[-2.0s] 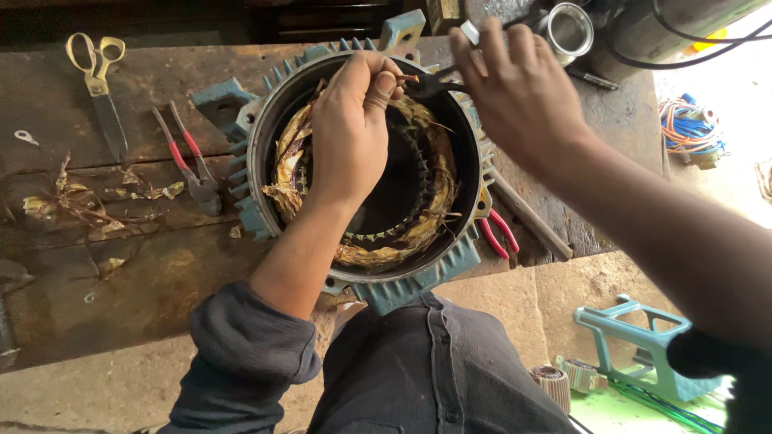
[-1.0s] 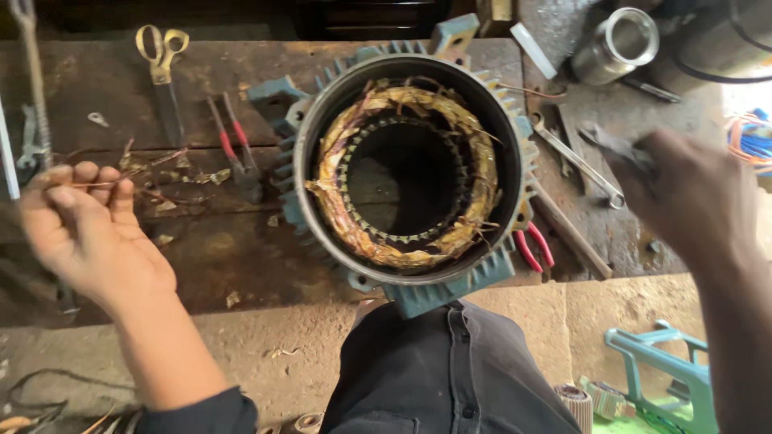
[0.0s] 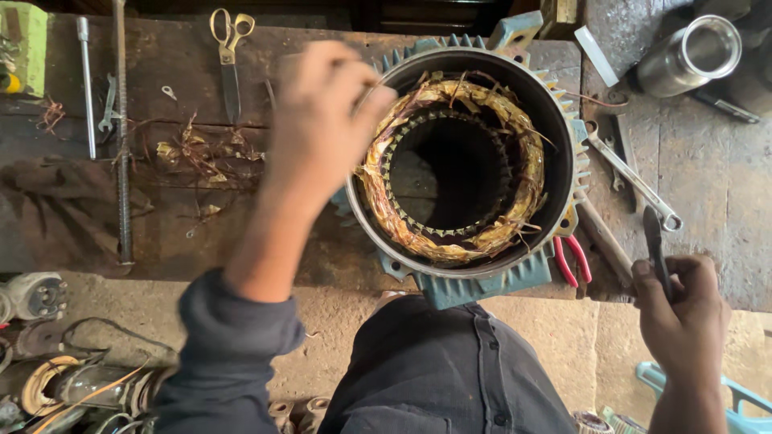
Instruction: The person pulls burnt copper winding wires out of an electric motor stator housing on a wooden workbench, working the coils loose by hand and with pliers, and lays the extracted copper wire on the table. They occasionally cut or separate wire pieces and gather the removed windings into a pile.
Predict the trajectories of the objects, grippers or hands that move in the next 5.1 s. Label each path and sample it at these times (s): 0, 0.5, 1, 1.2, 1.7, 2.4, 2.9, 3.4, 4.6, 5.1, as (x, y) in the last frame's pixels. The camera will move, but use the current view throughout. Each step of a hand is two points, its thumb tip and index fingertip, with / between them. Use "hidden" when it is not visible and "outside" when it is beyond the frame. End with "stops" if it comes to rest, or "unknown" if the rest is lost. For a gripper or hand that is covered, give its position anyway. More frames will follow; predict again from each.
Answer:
black-handled pliers: (656, 251) (656, 248) (607, 224) (508, 173) (428, 142) (409, 106) (388, 151) (501, 144) hidden (612, 143)
burnt copper wire piece: hidden hidden hidden hidden hidden hidden (408, 100) hidden (420, 50) (103, 155)
left hand: (379, 99)/(364, 90) (407, 94)/(394, 98) (404, 99)/(394, 103) (396, 109)/(383, 110) (399, 118)/(379, 116) (396, 114)/(389, 113) (399, 118)/(387, 114) (408, 102)/(391, 97) (421, 14)/(407, 2) (146, 102)/(153, 89)
right hand: (642, 265)/(658, 275) (641, 263)/(651, 270) (595, 239)/(603, 241) (515, 192)/(541, 192) (434, 161)/(453, 145) (406, 168)/(411, 149) (417, 139)/(431, 123) (509, 166)/(533, 160) (502, 46)/(508, 32) (603, 163)/(625, 170)

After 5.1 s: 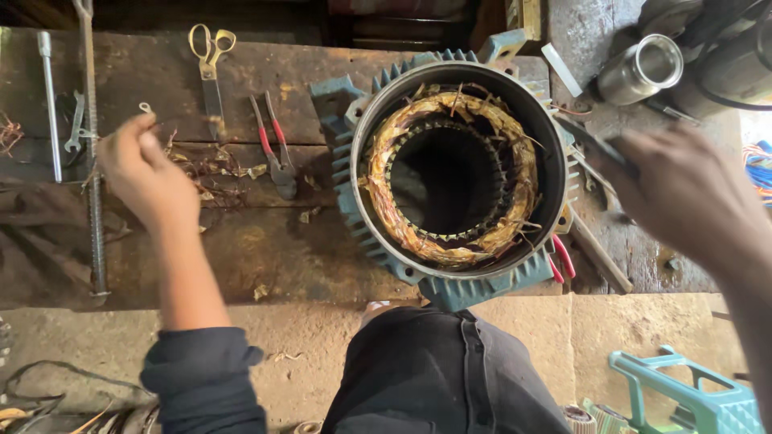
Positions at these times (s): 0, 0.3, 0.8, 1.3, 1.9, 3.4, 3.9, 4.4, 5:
black-handled pliers: (596, 146) (622, 190) (626, 217) (612, 192) (511, 106) hidden hidden (491, 114) (592, 142)
burnt copper wire piece: (94, 175) (165, 143) hidden hidden hidden hidden hidden hidden hidden
left hand: (141, 119)/(149, 105) (179, 156)/(169, 128) (416, 91)/(409, 72) (461, 73)/(450, 77) (447, 24)/(424, 29) unknown
right hand: (591, 164)/(609, 169) (613, 217)/(620, 211) (624, 234)/(640, 222) (602, 201)/(628, 215) (507, 133)/(529, 114) (451, 107)/(455, 99) (472, 110)/(500, 106) (509, 124)/(539, 119) (624, 159)/(608, 126)

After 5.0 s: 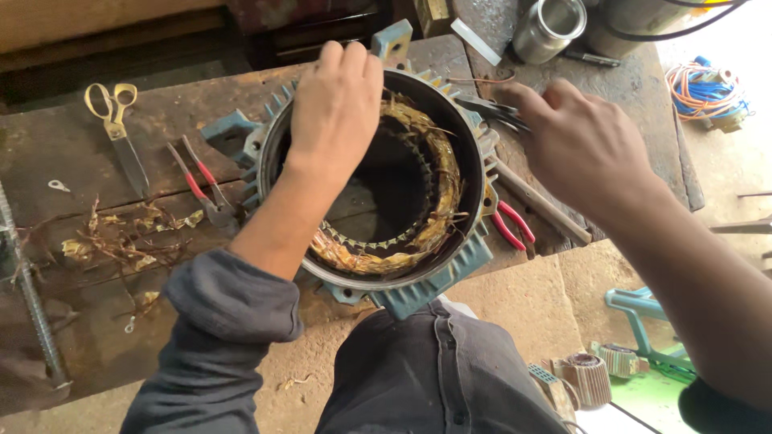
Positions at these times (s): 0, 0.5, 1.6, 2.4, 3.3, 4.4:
black-handled pliers: (497, 113) (450, 110) (443, 101) (534, 187) hidden hidden
burnt copper wire piece: hidden hidden (400, 87) (177, 271) (384, 318) (293, 286)
left hand: (369, 80)/(362, 79) (360, 87)/(358, 82) (406, 57)/(395, 50) (178, 287)/(179, 278) (377, 342)/(365, 338) (82, 307)/(80, 296)
right hand: (530, 124)/(508, 94) (494, 106)/(481, 87) (458, 108)/(496, 108) (521, 195)/(537, 182) (392, 331)/(376, 310) (295, 312)/(293, 306)

